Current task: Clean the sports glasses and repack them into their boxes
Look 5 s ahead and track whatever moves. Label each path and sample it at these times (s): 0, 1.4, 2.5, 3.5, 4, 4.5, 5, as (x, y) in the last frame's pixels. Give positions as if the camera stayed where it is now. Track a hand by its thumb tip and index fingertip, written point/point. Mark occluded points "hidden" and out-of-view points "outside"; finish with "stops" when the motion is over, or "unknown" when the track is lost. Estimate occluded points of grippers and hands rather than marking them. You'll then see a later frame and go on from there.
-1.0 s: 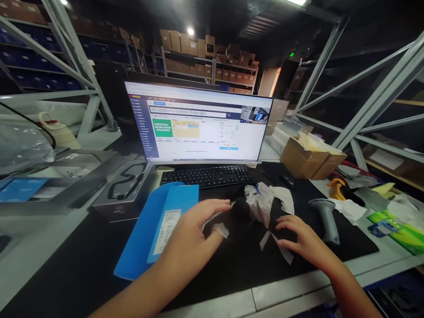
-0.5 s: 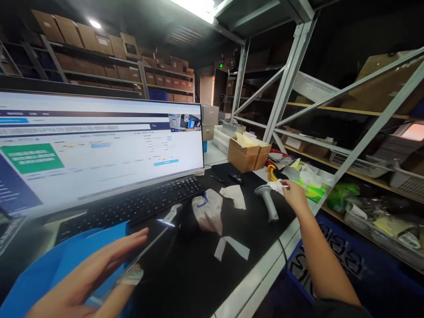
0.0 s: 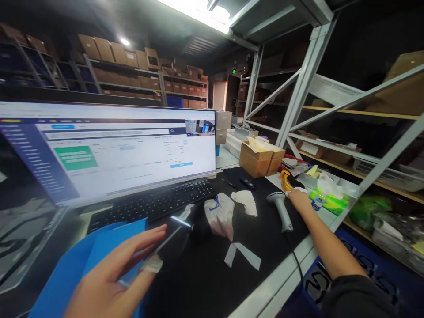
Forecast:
sports glasses with grey arms: hidden (173, 256) (177, 248) (178, 245) (176, 260) (180, 253) (183, 257)
right hand: (287, 197)/(289, 193) (206, 256)/(178, 249) (198, 251)/(180, 260) (204, 242)/(197, 248) (204, 241)/(207, 244) (190, 273)/(199, 268) (202, 258)/(222, 253)

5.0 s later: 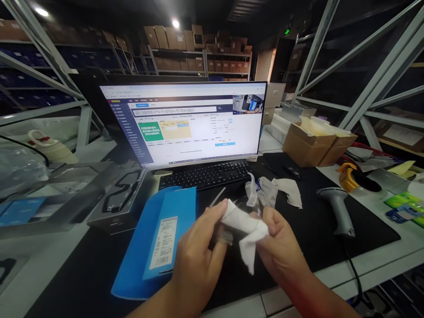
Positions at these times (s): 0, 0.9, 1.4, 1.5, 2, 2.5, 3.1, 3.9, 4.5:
sports glasses with grey arms: (232, 226) (233, 218) (237, 215) (237, 215) (235, 217) (237, 216) (237, 225) (221, 227) (221, 227)
white cleaning tissue: (246, 231) (234, 241) (239, 239) (240, 240) (244, 233) (246, 229) (248, 233) (256, 237) (258, 229)
left hand: (220, 230)/(227, 206) (218, 227)/(224, 202) (224, 232)/(232, 209) (225, 233)/(235, 211) (221, 231)/(235, 209) (220, 233)/(238, 211) (214, 238)/(239, 217) (211, 224)/(223, 200) (211, 226)/(224, 202)
right hand: (254, 235)/(270, 235) (238, 251)/(257, 254) (238, 244)/(263, 247) (244, 244)/(269, 241) (251, 235)/(274, 236) (256, 232)/(275, 235) (263, 237)/(281, 228) (267, 226)/(279, 222) (265, 221)/(268, 217)

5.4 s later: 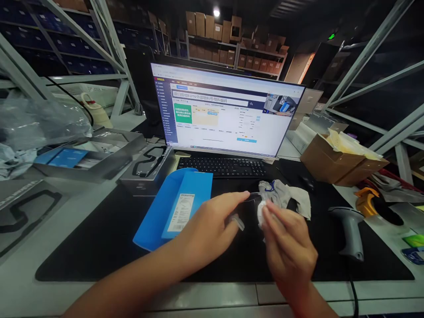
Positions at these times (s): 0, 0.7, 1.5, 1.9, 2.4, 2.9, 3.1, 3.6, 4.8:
sports glasses with grey arms: (246, 212) (252, 216) (239, 226) (240, 220) (256, 200) (260, 204) (259, 201) (261, 205) (263, 209)
white cleaning tissue: (262, 214) (269, 209) (260, 239) (252, 242) (274, 231) (259, 244) (260, 237) (262, 237) (272, 235)
left hand: (232, 217)/(251, 195) (233, 220)/(256, 202) (229, 215)/(248, 204) (239, 214)/(251, 206) (230, 228)/(241, 206) (256, 238)/(255, 213) (250, 227)/(259, 214) (252, 227)/(261, 220) (251, 229)/(256, 222)
right hand: (264, 229)/(258, 216) (275, 210)/(272, 205) (277, 252)/(260, 229) (254, 245)/(265, 249) (275, 231)/(288, 248) (261, 248)/(276, 265) (255, 242)/(256, 225) (251, 241)/(252, 239) (263, 240)/(264, 235)

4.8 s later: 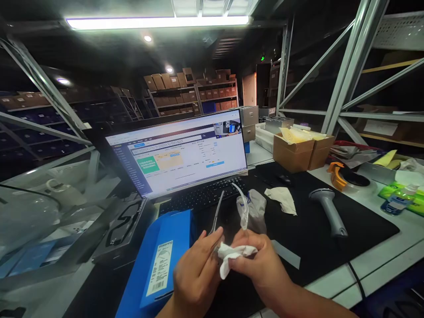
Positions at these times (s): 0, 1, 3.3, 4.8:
sports glasses with grey arms: (229, 230) (220, 234) (222, 259) (221, 262)
white cleaning tissue: (233, 254) (271, 208) hidden hidden
small spray bottle with blue label: (396, 203) (396, 203) hidden (264, 253)
left hand: (222, 256)/(224, 246) (217, 247)/(222, 240) (206, 251)/(218, 268) (206, 255)/(216, 273)
right hand: (224, 264)/(226, 258) (271, 211)/(268, 203) unknown

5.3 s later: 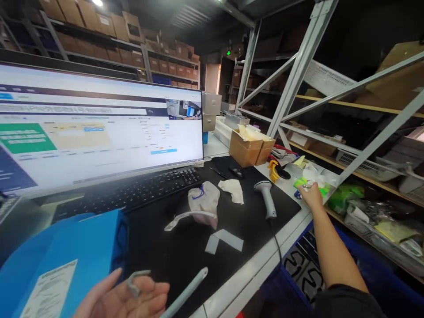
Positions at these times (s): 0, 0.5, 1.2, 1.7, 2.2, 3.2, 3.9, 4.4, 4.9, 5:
sports glasses with grey arms: (157, 268) (153, 262) (142, 285) (159, 281) (163, 283) (141, 271) (133, 269) (130, 261) (139, 273) (132, 276)
white cleaning tissue: hidden hidden (132, 274) (144, 257) (154, 248) (182, 235) (181, 254) (241, 213) (148, 274) (121, 293)

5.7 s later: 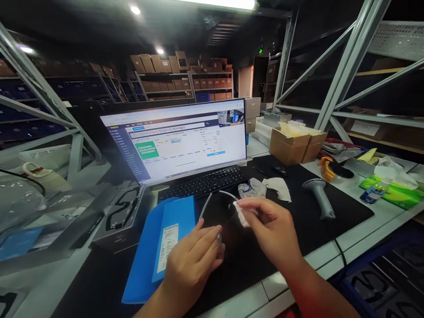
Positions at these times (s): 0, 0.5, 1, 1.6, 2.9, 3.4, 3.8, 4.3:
white cleaning tissue: (242, 214) (228, 222) (251, 201) (245, 206) (245, 208) (264, 185) (245, 208) (251, 225)
left hand: (220, 247)/(224, 244) (220, 242)/(224, 241) (217, 236)/(221, 236) (216, 237)/(221, 234) (217, 236)/(225, 235) (219, 238)/(223, 235) (220, 238)/(225, 234) (222, 244)/(226, 244)
right hand: (246, 211)/(237, 208) (235, 232)/(221, 230) (250, 197)/(249, 192) (246, 213)/(246, 203) (241, 204)/(249, 195) (267, 178)/(271, 182) (246, 200)/(249, 202) (249, 232)/(254, 222)

